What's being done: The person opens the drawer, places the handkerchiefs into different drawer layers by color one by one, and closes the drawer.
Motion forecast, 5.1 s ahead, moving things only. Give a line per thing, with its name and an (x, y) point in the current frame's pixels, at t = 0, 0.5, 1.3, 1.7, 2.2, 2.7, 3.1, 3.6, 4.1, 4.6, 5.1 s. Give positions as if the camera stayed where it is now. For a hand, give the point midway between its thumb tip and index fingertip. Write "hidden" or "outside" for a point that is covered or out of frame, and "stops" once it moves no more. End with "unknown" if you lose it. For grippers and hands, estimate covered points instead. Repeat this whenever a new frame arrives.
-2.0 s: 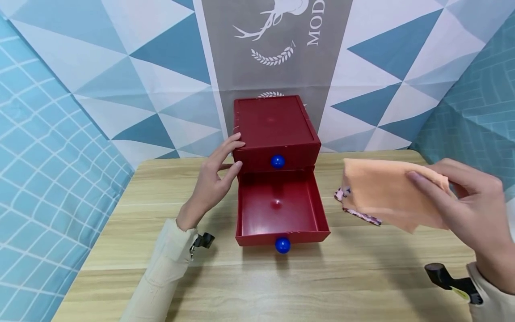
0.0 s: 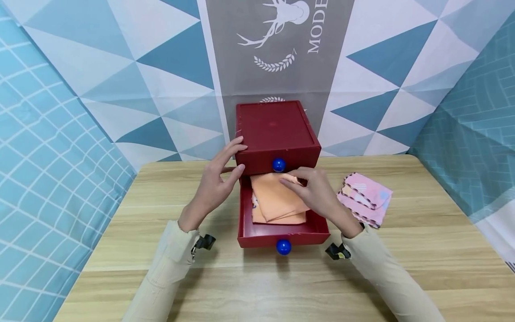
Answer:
red drawer with blue knob: (283, 236) (283, 236) (283, 236) (283, 236) (283, 236) (283, 236) (283, 236) (284, 232) (283, 228) (284, 217) (283, 212)
right hand: (276, 183) (284, 183) (297, 189) (296, 200) (295, 204) (284, 263) (268, 271) (265, 255) (259, 248) (261, 236) (261, 231)

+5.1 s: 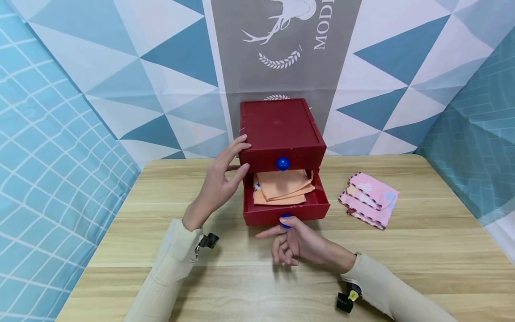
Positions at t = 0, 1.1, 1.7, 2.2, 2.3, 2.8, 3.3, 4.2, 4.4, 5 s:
red drawer with blue knob: (286, 212) (280, 179) stops
red drawer with blue knob: hidden (276, 197) (276, 197) (276, 197) (276, 197) (277, 196) (278, 195) (281, 212) (281, 215) (281, 227)
right hand: (264, 231) (262, 188) (269, 215) (270, 217) (269, 213) (267, 203) (271, 206) (273, 228) (273, 231) (273, 246)

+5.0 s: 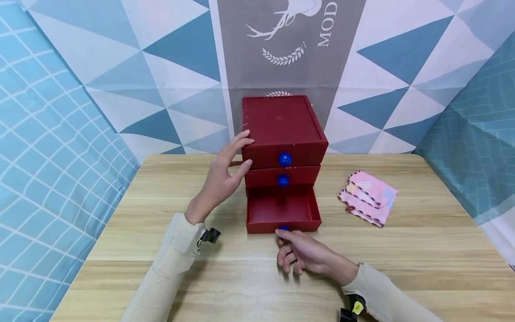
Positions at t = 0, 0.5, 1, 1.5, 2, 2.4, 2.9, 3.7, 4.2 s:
red drawer with blue knob: (283, 223) (286, 238) (286, 243) stops
right hand: (274, 241) (276, 261) (299, 282) (334, 236) (347, 188) (367, 170) (374, 175) (378, 184) (381, 183)

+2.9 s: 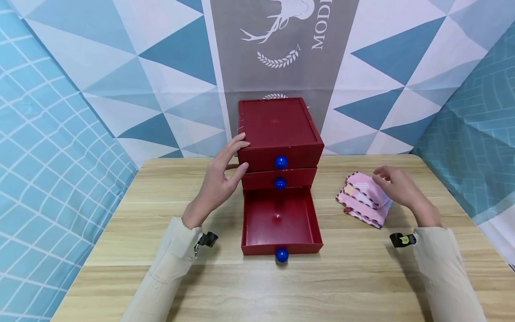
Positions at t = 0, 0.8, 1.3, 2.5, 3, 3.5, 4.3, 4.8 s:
pink patterned handkerchief: (365, 199) (363, 199) (364, 198) (360, 187) (366, 183) (366, 181) (350, 194) (307, 205)
right hand: (371, 176) (375, 185) (379, 184) (372, 170) (373, 164) (374, 164) (356, 181) (311, 194)

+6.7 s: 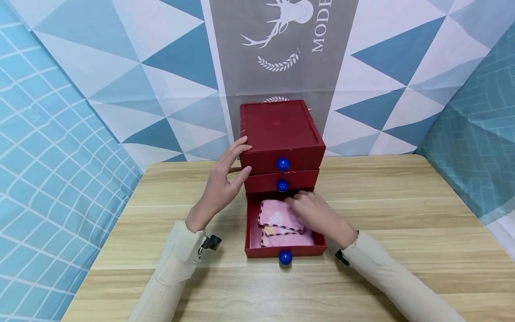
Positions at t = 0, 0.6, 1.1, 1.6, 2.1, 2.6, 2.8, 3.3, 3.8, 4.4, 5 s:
red drawer with blue knob: (285, 249) (285, 249) (285, 249) (286, 263) (285, 256) (286, 246) (286, 239) (285, 227) (284, 220) (282, 209) (280, 200)
right hand: (286, 208) (293, 214) (297, 258) (288, 298) (279, 279) (280, 263) (280, 255) (280, 242) (279, 235) (278, 223) (274, 214)

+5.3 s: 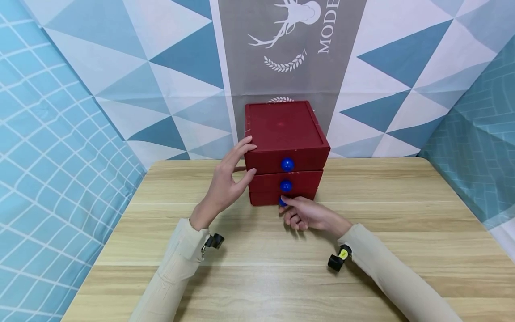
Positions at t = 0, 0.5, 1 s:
right hand: (277, 208) (278, 210) (307, 229)

